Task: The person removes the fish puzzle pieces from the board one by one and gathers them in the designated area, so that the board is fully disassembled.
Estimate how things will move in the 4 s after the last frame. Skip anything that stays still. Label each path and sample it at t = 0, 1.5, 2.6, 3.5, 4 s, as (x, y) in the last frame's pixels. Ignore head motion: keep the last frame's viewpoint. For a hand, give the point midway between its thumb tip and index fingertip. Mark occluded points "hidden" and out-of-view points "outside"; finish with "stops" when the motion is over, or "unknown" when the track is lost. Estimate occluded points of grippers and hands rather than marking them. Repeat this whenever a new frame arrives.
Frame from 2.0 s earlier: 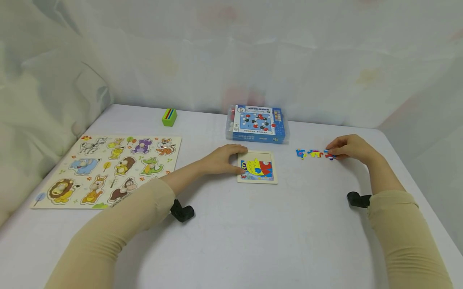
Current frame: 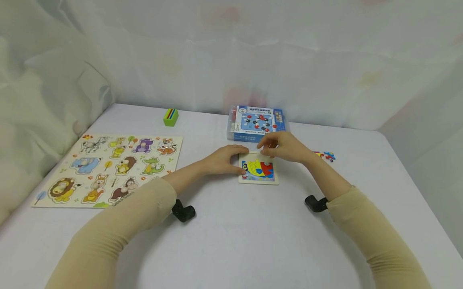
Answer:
right hand: (256, 151) (242, 166) stops

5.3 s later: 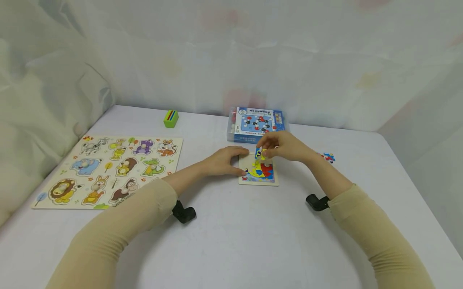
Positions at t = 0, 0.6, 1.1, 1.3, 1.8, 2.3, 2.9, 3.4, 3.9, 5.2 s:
blue and yellow fish-eye puzzle piece: (258, 155) (286, 153) (301, 160) (304, 163) (305, 166) (305, 167) (304, 167) (305, 168) (305, 168) hidden
right hand: (256, 152) (284, 152) (298, 157) (301, 161) (300, 164) (301, 165) (302, 165) (299, 161) (282, 159) (252, 167)

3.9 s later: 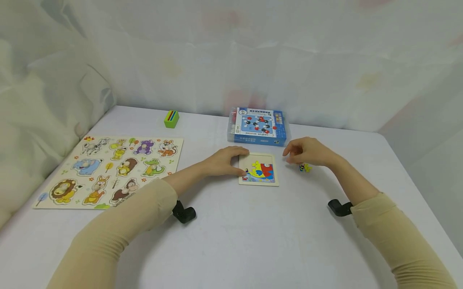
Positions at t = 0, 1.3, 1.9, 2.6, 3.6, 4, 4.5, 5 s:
right hand: (282, 160) (252, 167) stops

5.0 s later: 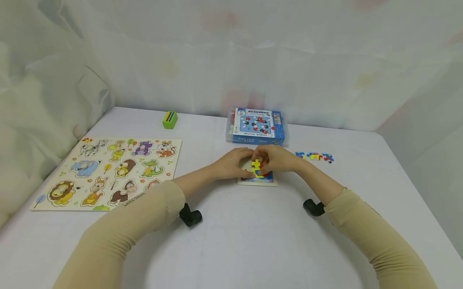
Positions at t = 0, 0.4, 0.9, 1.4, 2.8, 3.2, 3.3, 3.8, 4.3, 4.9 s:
yellow fish-body puzzle piece: (257, 167) (257, 167) (259, 163) (278, 152) (317, 166) stops
right hand: (251, 167) (249, 165) (253, 161) (273, 149) (314, 162) (314, 164) (314, 164) (312, 164) (306, 155) (279, 158)

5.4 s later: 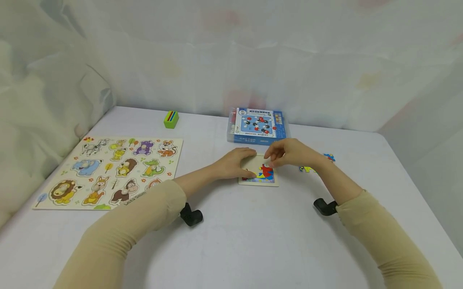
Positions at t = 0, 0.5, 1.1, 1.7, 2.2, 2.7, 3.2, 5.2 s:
red fish-tail puzzle piece: (268, 170) (267, 169) (267, 169) (267, 169) (267, 168) (267, 168) (271, 163) (334, 169)
right hand: (264, 163) (259, 167) (260, 170) (261, 170) (260, 171) (260, 170) (264, 164) (329, 166)

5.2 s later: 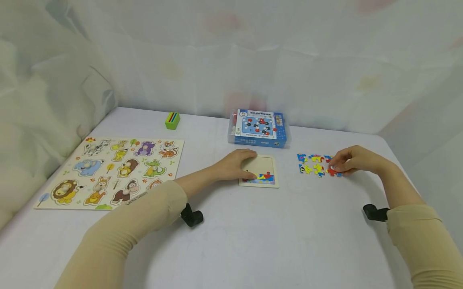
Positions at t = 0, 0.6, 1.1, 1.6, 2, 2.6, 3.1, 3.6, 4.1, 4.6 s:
right hand: (329, 168) (328, 169) (329, 169) (309, 159) (281, 158) (253, 168) (246, 174) (246, 177) stops

